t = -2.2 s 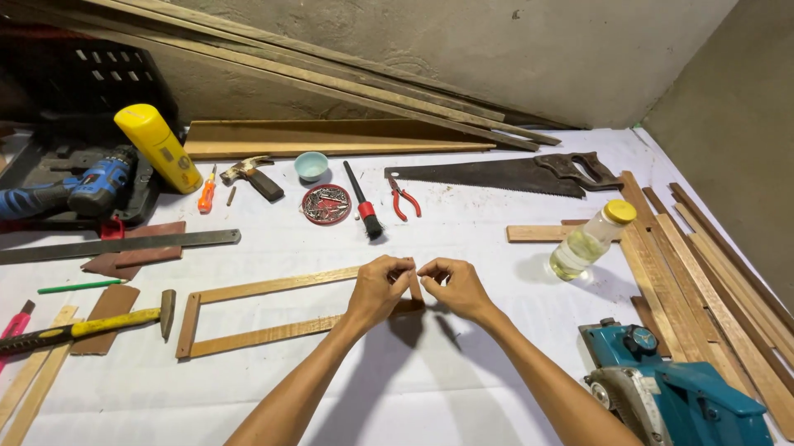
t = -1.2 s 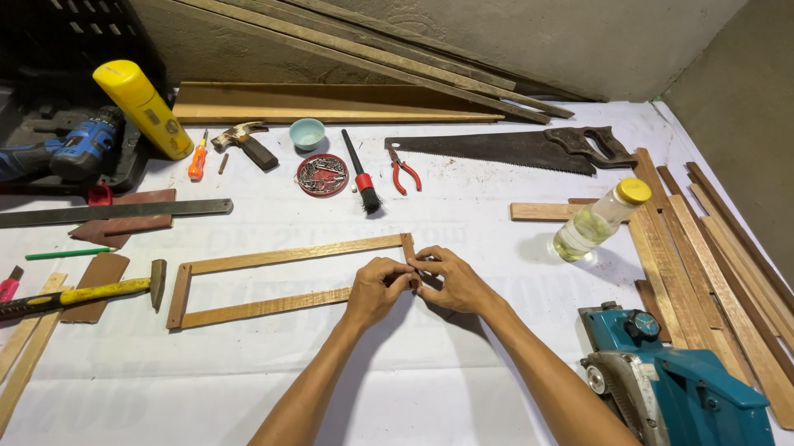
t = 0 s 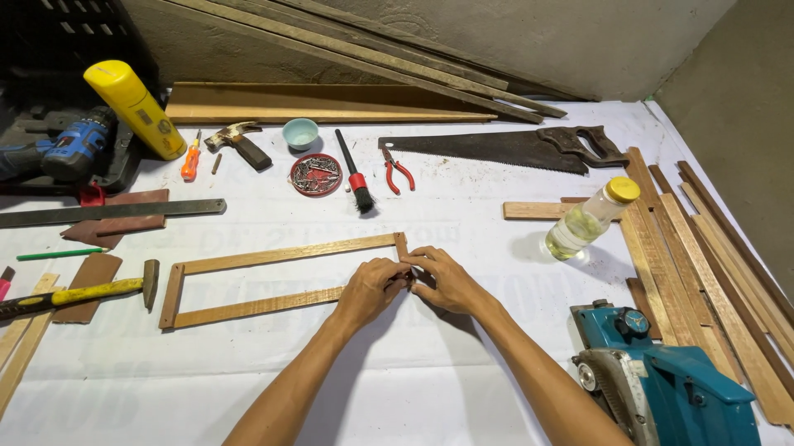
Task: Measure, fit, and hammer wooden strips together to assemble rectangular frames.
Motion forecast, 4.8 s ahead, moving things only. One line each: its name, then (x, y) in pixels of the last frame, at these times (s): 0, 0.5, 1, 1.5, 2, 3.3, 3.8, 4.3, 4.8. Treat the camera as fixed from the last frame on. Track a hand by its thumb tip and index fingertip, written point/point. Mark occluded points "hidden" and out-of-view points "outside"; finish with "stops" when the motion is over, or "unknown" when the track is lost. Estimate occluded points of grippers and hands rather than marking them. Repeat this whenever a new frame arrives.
hammer with yellow and black handle: (67, 296) (67, 296) (67, 296) (37, 305) (43, 303) (299, 295) (329, 295) (343, 304) (339, 307)
left hand: (405, 283)/(407, 269) (348, 286)/(349, 269) (157, 327)/(153, 298) (55, 320)/(29, 290) (46, 311)/(36, 303) (312, 314)/(309, 302) (334, 296)/(337, 290) (353, 303)/(356, 298) (348, 306)/(353, 301)
right hand: (412, 292)/(403, 262) (401, 269)/(387, 243) (212, 298)/(183, 272) (113, 310)/(70, 284) (82, 306)/(76, 292) (331, 325)/(335, 310) (426, 263)/(432, 266) (410, 265)/(420, 263) (409, 266)/(419, 262)

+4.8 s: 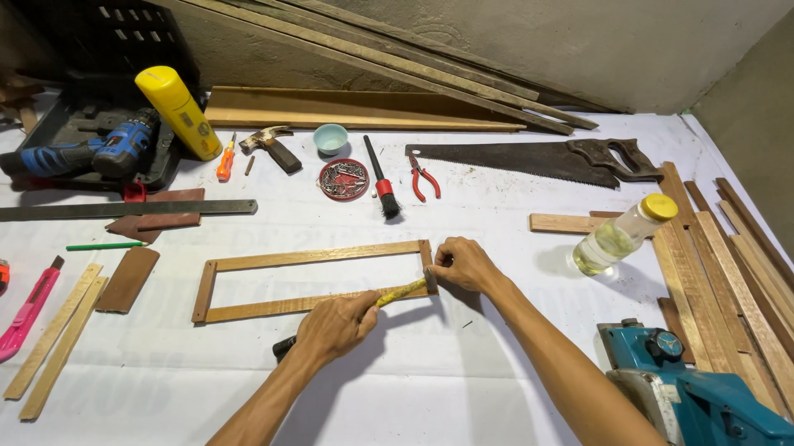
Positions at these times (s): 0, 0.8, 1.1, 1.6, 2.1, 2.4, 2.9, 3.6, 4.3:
hammer with yellow and black handle: (362, 310) (368, 303) (359, 305) (361, 309) (357, 320) (365, 337) stops
left hand: (372, 309)/(376, 305) (374, 306)/(377, 299) (373, 305)/(372, 300) (371, 310)/(371, 307) (376, 323)/(367, 318) (381, 344)/(371, 332) (394, 304)/(392, 292) stops
right hand: (432, 273)/(441, 270) (433, 274)/(443, 273) (434, 271)/(443, 272) (430, 275)/(443, 275) (427, 276)/(444, 277) (429, 274)/(443, 276) (434, 275)/(443, 276) (416, 279)/(437, 279) (416, 273)/(436, 274)

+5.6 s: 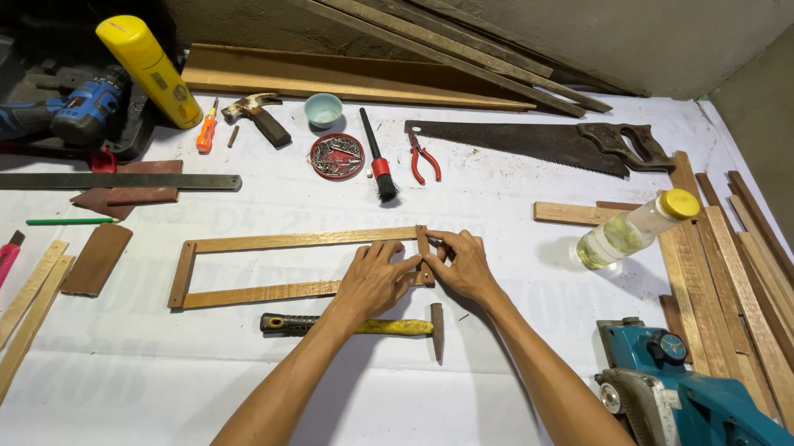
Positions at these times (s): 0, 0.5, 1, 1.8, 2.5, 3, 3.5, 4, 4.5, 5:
small metal nail: hidden hidden hidden hidden hidden (340, 156) (383, 228) (417, 257) (423, 228) (415, 216)
left hand: (407, 281)/(420, 257) (414, 274)/(414, 249) (338, 222)/(336, 212) (328, 149)/(332, 146) (320, 132)/(317, 131) (335, 155)/(334, 160) (380, 233)/(379, 237) (396, 264)/(394, 263) (401, 247)/(401, 227) (415, 246)/(408, 219)
right hand: (425, 258)/(428, 236) (433, 251)/(436, 229) (374, 211)/(375, 195) (348, 156)/(350, 149) (334, 135)/(333, 128) (353, 162)/(350, 156) (392, 230)/(390, 226) (425, 254)/(426, 255) (429, 226)/(429, 227) (422, 216)/(421, 215)

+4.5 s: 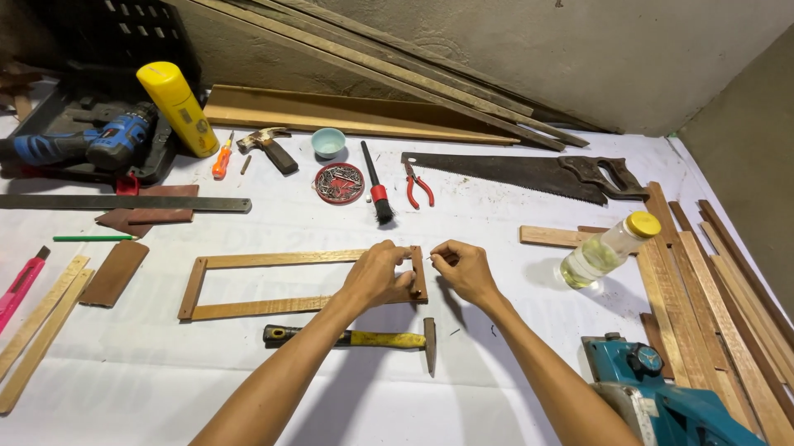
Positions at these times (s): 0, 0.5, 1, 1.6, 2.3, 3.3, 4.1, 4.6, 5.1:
hammer with yellow and black handle: (352, 338) (352, 338) (352, 338) (352, 338) (350, 337) (356, 257) (354, 255) (356, 252) (362, 244)
small metal nail: (428, 258) (420, 247) (419, 245) (417, 245) (416, 247) hidden hidden hidden hidden
left hand: (408, 275)/(407, 257) (420, 275)/(413, 249) (421, 275)/(414, 246) (421, 276)/(413, 256) (390, 346)/(383, 321) (390, 246)/(379, 251) (386, 240)/(416, 227) (388, 241)/(414, 218) (394, 228)/(417, 197)
right hand: (433, 256)/(433, 257) (426, 247)/(425, 246) (426, 246)/(424, 246) (423, 248)/(423, 249) (427, 290)/(424, 276) (418, 262)/(431, 258) (416, 260)/(422, 257) (414, 259)/(426, 261) (413, 259)/(429, 261)

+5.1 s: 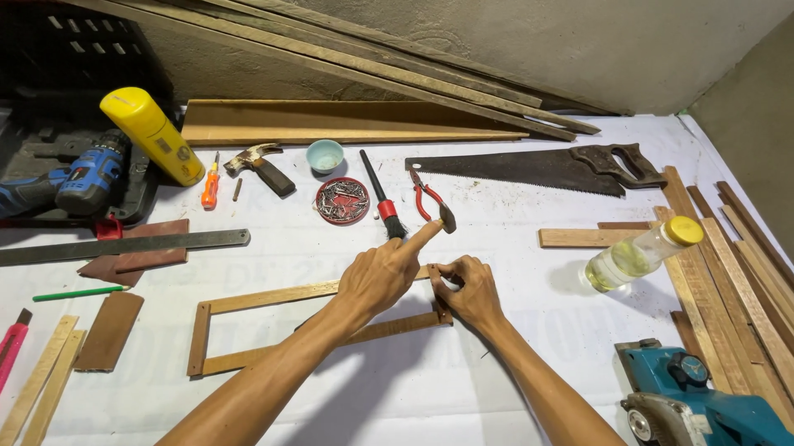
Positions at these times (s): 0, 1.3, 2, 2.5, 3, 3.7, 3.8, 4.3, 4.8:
hammer with yellow and black handle: (377, 273) (485, 325) (466, 358) (485, 352) stops
left hand: (413, 256)/(436, 220) (514, 330)/(501, 321) (496, 335)/(491, 306) (372, 355)/(364, 301) (340, 357)/(322, 295) (348, 353)/(331, 330) (351, 332)/(341, 305) (333, 291)/(341, 283) (342, 300)/(342, 289)
right hand: (431, 279)/(447, 279) (557, 337)/(557, 298) (530, 334)/(524, 302) (386, 344)/(370, 291) (369, 349)/(362, 291) (383, 301)/(385, 276) (409, 275)/(414, 260) (430, 284)/(438, 267) (434, 289)/(439, 276)

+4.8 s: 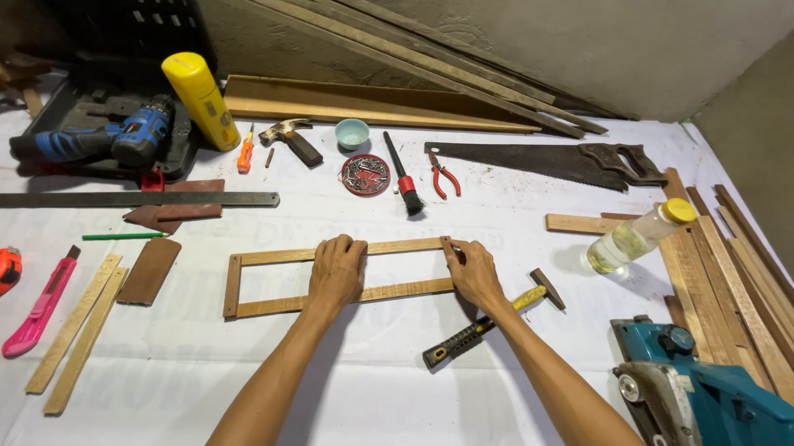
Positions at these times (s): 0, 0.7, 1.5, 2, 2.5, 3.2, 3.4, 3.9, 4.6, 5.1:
rectangular wooden frame: (341, 275) (341, 248) stops
long thin wooden strip: hidden hidden hidden outside outside outside outside outside (524, 256) (415, 274)
left hand: (363, 259)/(363, 249) (548, 357)/(562, 333) outside (769, 308)/(753, 297) (765, 307)/(749, 296) outside outside outside (488, 247)/(474, 244) (375, 274)/(367, 273)
right hand: (447, 255)/(452, 244) (624, 384)/(632, 368) outside outside (784, 332)/(788, 329) outside outside outside (522, 259)/(525, 250) (415, 277)/(421, 260)

